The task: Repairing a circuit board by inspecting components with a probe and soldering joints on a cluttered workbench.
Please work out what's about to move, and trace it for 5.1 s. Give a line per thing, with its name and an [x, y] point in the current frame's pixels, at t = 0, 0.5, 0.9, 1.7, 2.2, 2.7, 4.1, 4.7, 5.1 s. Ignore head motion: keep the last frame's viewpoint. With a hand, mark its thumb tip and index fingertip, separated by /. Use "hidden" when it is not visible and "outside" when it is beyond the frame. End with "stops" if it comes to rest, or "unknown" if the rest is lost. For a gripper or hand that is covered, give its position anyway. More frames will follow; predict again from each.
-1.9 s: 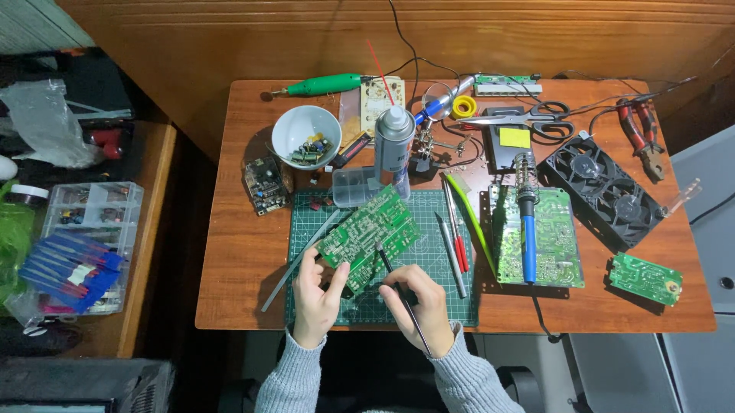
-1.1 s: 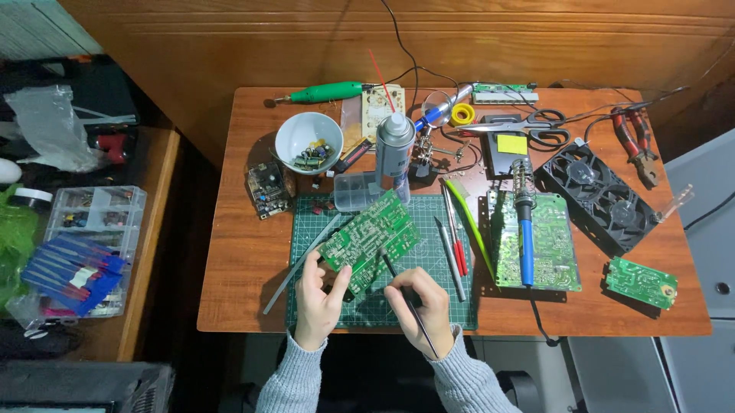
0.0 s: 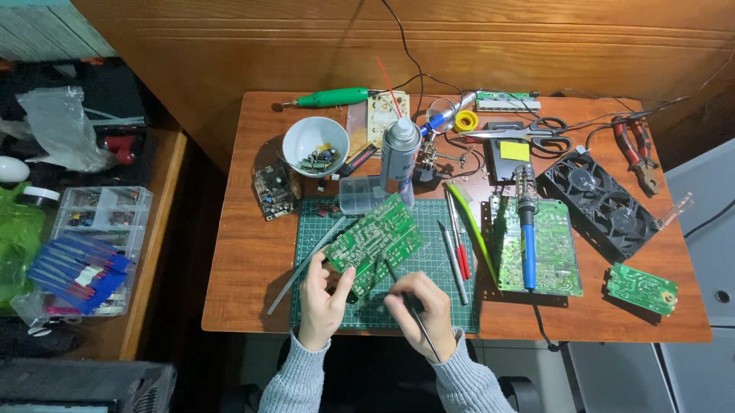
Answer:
thin black probe brush: [412, 310] [407, 310] [411, 314] [414, 304] [414, 311] [409, 296] [420, 313] [417, 290] [426, 301]
left hand: [350, 269]/[338, 263] [362, 275]/[345, 255] [360, 277]/[345, 251] [361, 280]/[332, 240] [358, 281]/[317, 237] [366, 287]/[318, 233] [366, 281]/[326, 238] [362, 271]/[334, 231] [355, 265]/[340, 228]
right hand: [389, 295]/[391, 298] [382, 300]/[387, 294] [388, 303]/[389, 303] [395, 302]/[391, 289] [390, 300]/[388, 298] [394, 292]/[390, 286] [415, 296]/[392, 302] [408, 272]/[388, 274] [425, 282]/[396, 297]

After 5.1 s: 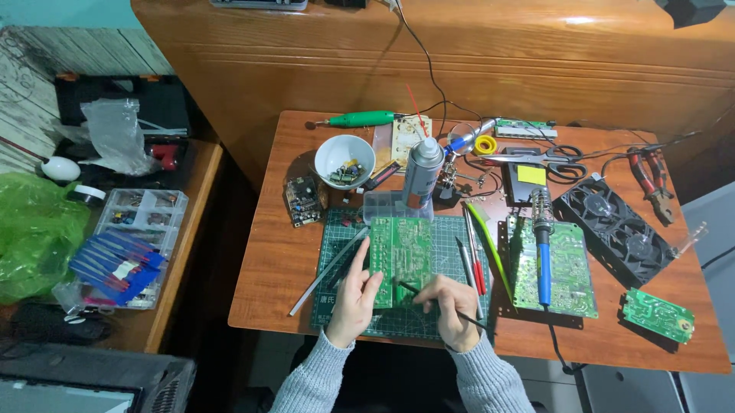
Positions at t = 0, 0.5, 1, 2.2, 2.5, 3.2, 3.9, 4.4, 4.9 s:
thin black probe brush: [446, 307] [430, 299] [429, 301] [457, 296] [459, 295] [461, 295] [462, 294] [471, 251] [470, 252]
left hand: [377, 272]/[364, 237] [395, 290]/[367, 241] [397, 291]/[369, 241] [376, 272]/[371, 256] [376, 271]/[372, 256] [376, 269]/[375, 248] [374, 267]/[369, 246] [367, 266]/[370, 248] [375, 269]/[375, 248]
right hand: [445, 289]/[416, 303] [426, 289]/[405, 288] [424, 289]/[402, 290] [431, 276]/[441, 273] [433, 275]/[443, 273] [434, 272]/[443, 269] [438, 271]/[444, 267] [460, 272]/[468, 241] [481, 265]/[468, 307]

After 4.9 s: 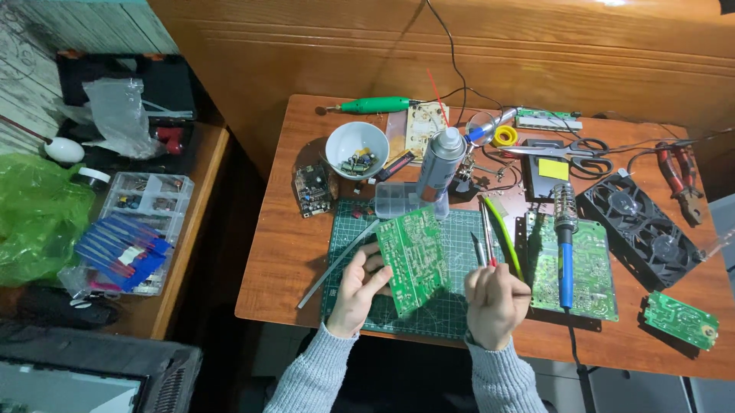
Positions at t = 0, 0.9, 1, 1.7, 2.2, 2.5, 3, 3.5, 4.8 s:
thin black probe brush: [489, 250] [463, 294] [463, 293] [462, 296] [467, 294] [466, 294] [463, 300] [467, 298] [486, 311]
left hand: [388, 264]/[387, 242] [403, 280]/[391, 239] stops
right hand: [501, 265]/[485, 307] [433, 266]/[436, 285] [432, 267]/[432, 284] [429, 268]/[431, 286] [434, 266]/[438, 285] [433, 266]/[434, 284] [431, 268]/[430, 288] [436, 268]/[437, 287] [457, 264]/[451, 274]

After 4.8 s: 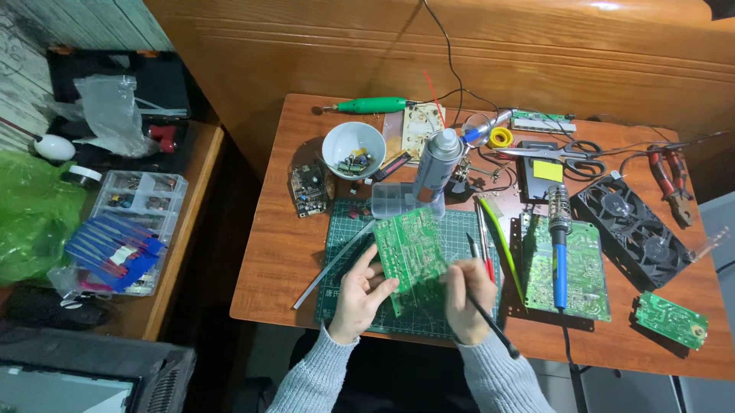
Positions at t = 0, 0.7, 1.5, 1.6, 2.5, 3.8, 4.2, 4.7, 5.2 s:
green circuit board: [411, 260] [402, 251] [410, 247] [407, 245] [402, 237] [399, 234] [402, 235] stops
thin black probe brush: [481, 311] [454, 276] stops
blue-handled soldering iron: [559, 252] [559, 252] [583, 266] [588, 276] [501, 293] [487, 294] [482, 298] stops
left hand: [394, 280]/[375, 242] [382, 273]/[365, 251] [401, 276]/[383, 247] [399, 275]/[381, 243] [396, 265]/[378, 247] stops
right hand: [453, 265]/[447, 275] [477, 253]/[490, 227] [591, 254]/[598, 234] [594, 267]/[603, 244] [481, 273]/[478, 272] [466, 279]/[472, 281] [461, 282]/[468, 290] stops

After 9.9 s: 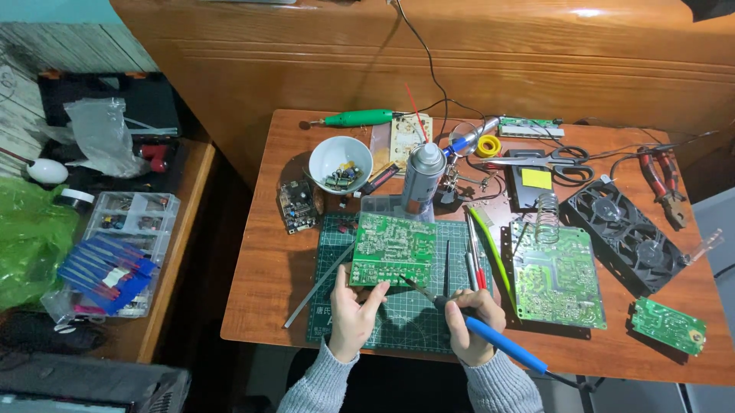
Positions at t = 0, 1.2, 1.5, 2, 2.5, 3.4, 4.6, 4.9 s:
left hand: [386, 281]/[365, 260] [384, 281]/[368, 263] [385, 281]/[369, 267] [385, 280]/[368, 264] [385, 283]/[360, 259] [385, 281]/[370, 266] [384, 283]/[342, 257] [384, 281]/[361, 259]

